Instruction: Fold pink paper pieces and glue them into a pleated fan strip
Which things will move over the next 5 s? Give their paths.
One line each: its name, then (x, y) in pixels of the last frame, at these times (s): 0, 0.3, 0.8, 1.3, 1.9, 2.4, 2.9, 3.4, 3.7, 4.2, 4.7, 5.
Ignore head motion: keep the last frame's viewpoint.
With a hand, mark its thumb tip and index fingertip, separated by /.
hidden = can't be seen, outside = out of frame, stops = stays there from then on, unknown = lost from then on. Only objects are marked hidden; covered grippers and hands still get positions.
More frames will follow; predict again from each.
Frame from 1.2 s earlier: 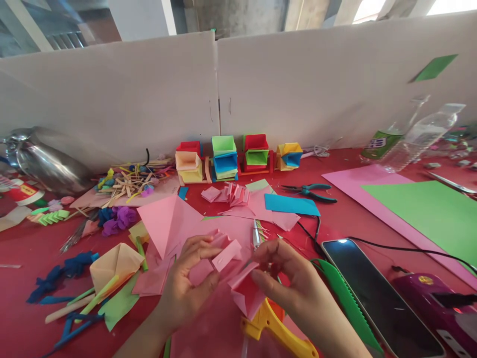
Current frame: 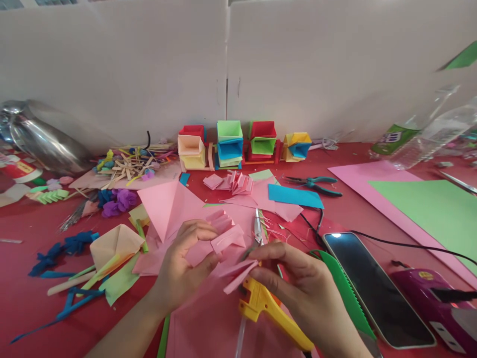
pink pleated paper strip: (222, 235) (223, 234) (225, 236) (226, 236) (225, 240) (227, 246) (227, 240) (234, 243) (223, 235) (232, 240) (228, 232) (227, 234)
folded pink paper piece: (240, 274) (243, 270) (243, 271) (244, 270) (243, 268) (242, 271) (239, 265) hidden hidden hidden hidden hidden
green utility knife: (347, 296) (347, 296) (347, 296) (347, 296) (347, 296) (347, 296) (347, 296) (347, 296) (347, 296) (351, 302) (304, 259) (309, 278)
left hand: (220, 252)/(218, 242) (220, 260)/(228, 254) (223, 267)/(229, 260) (227, 271)/(233, 263) (229, 277)/(238, 271) (241, 312)/(235, 279) (226, 268)/(233, 275) (229, 269)/(233, 273) (220, 255)/(222, 263) (222, 258)/(225, 265) (216, 246)/(217, 250) (217, 241)/(216, 245)
right hand: (251, 267)/(248, 260) (257, 261)/(263, 259) (254, 258)/(259, 256) (254, 257)/(257, 255) (254, 256)/(256, 254) (250, 258)/(251, 244) (249, 266)/(236, 258) (246, 266)/(235, 279) (291, 272)/(277, 257) (335, 281)/(334, 262) (317, 267)/(301, 256) (290, 255)/(285, 244)

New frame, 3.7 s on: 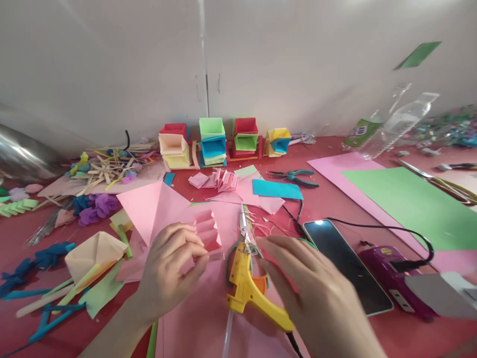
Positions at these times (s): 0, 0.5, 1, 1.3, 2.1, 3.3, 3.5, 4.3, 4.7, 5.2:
pink pleated paper strip: (208, 233) (217, 237) (213, 229) (212, 231) (205, 192) (202, 191) (202, 192) (189, 193) (192, 196) (192, 217)
green utility knife: (308, 245) (326, 282) (284, 247) (281, 266) stops
left hand: (205, 252)/(207, 260) (208, 254)/(210, 262) (201, 244)/(202, 248) (201, 239)/(201, 243) (200, 195)/(199, 202) (201, 206)/(201, 212) (205, 211)/(197, 205) (201, 212)/(205, 217) (185, 208)/(185, 215) (186, 205)/(188, 201)
right hand: (271, 261)/(259, 249) (313, 265)/(312, 247) (298, 253)/(283, 245) (271, 245)/(267, 236) (226, 180)/(235, 193) (215, 199)/(211, 211) (216, 197)/(211, 208) (208, 209)/(196, 207) (212, 201)/(200, 190) (210, 215)/(203, 220)

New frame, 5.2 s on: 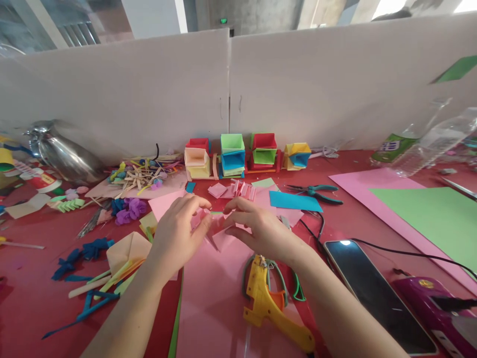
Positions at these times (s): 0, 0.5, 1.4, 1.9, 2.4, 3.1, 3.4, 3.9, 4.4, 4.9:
pink pleated paper strip: (215, 227) (210, 222) (194, 205) (213, 209) (205, 205) (221, 226) (225, 231) (229, 234) (228, 236) (223, 235)
folded pink paper piece: (217, 190) (217, 190) (237, 191) (225, 209) (225, 239) stops
yellow hot glue gun: (267, 304) (267, 304) (267, 304) (267, 304) (267, 304) (270, 291) (304, 292) (269, 300) (271, 298) (282, 289)
left hand: (210, 216)/(211, 212) (206, 211)/(203, 222) (189, 195)/(189, 204) (213, 207)/(213, 218) (198, 200)/(198, 207) (216, 227)/(213, 225) (223, 237)/(216, 233) (227, 245)/(220, 240) (227, 248)/(220, 243) (228, 252)/(222, 249)
right hand: (231, 227)/(224, 231) (242, 189)/(238, 187) (245, 179)/(241, 175) (224, 212)/(219, 197) (242, 224)/(238, 217) (284, 310)/(276, 280) (272, 305)/(274, 291) (256, 306)/(259, 319) (259, 306)/(265, 319) (266, 295)/(272, 310)

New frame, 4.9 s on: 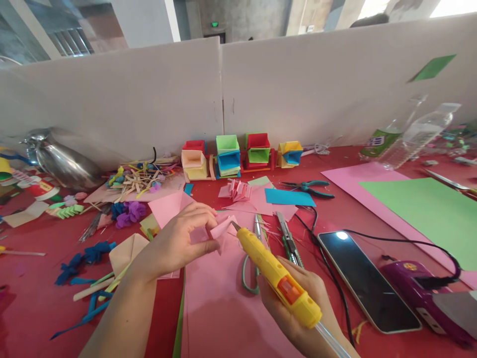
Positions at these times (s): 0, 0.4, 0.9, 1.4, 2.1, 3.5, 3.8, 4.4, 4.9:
pink pleated paper strip: (221, 230) (197, 209) (185, 205) (189, 203) (213, 206) (213, 205) (215, 206) (216, 207) (213, 204)
folded pink paper piece: (223, 234) (223, 234) (223, 234) (222, 233) (229, 217) (226, 213) (228, 214) (228, 217) (223, 209)
yellow hot glue gun: (277, 276) (260, 260) (257, 279) (259, 273) stops
left hand: (226, 244)/(221, 242) (194, 211)/(190, 206) (184, 202)/(179, 199) (187, 203)/(184, 202) (213, 218)/(213, 216) (213, 219)/(217, 221) (213, 221)/(219, 223) (213, 221)/(220, 224) (215, 220)/(219, 219)
right hand: (263, 282)/(269, 295) (273, 270)/(269, 263) (250, 248)/(242, 242) (229, 230)/(220, 232) (238, 208)/(242, 205) (234, 207)/(236, 203) (236, 209)/(226, 192) (237, 210)/(227, 204) (236, 208)/(229, 204)

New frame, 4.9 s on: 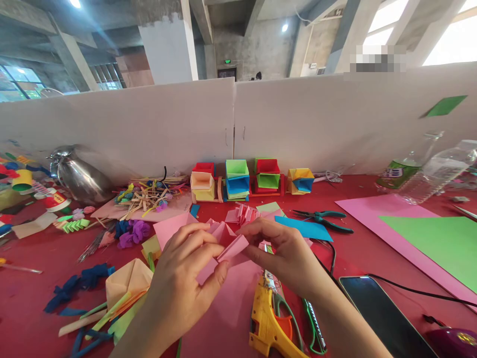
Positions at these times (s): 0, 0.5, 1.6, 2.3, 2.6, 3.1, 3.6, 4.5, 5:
pink pleated paper strip: (221, 238) (219, 238) (226, 239) (222, 250) (225, 251) (230, 255) (248, 224) (252, 229) (265, 249)
left hand: (222, 258)/(226, 257) (230, 267)/(226, 254) (224, 254)/(231, 257) (231, 270)/(225, 267) (230, 267)/(218, 269) (228, 267)/(222, 248) (205, 248)/(209, 219) (215, 231)/(228, 243) (222, 245)/(242, 250)
right hand: (246, 245)/(238, 240) (246, 243)/(236, 237) (241, 245)/(232, 258) (238, 255)/(226, 252) (239, 255)/(233, 259) (255, 256)/(250, 261) (279, 228)/(283, 225) (282, 224)/(283, 229) (320, 223)/(302, 233)

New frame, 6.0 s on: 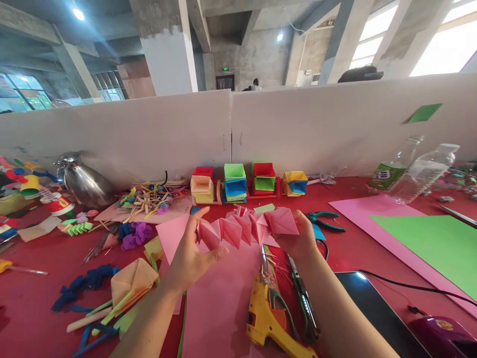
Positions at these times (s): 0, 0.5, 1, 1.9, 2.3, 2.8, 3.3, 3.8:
pink pleated paper strip: (247, 227) (246, 225) (242, 225) (239, 225) (233, 226) (227, 242) (219, 253) (213, 249)
left hand: (224, 245)/(209, 210) (215, 236)/(201, 207) (216, 237)/(200, 206) (216, 236)/(199, 206) (218, 236)/(201, 207) (208, 261)/(206, 224) (233, 268)/(229, 231) (220, 246)/(221, 248)
right hand: (286, 212)/(284, 212) (293, 214)/(291, 212) (287, 215)/(288, 216) (281, 216)/(285, 218) (265, 220)/(270, 222) (256, 236)/(258, 234) (226, 259)/(224, 259) (233, 249)/(226, 234)

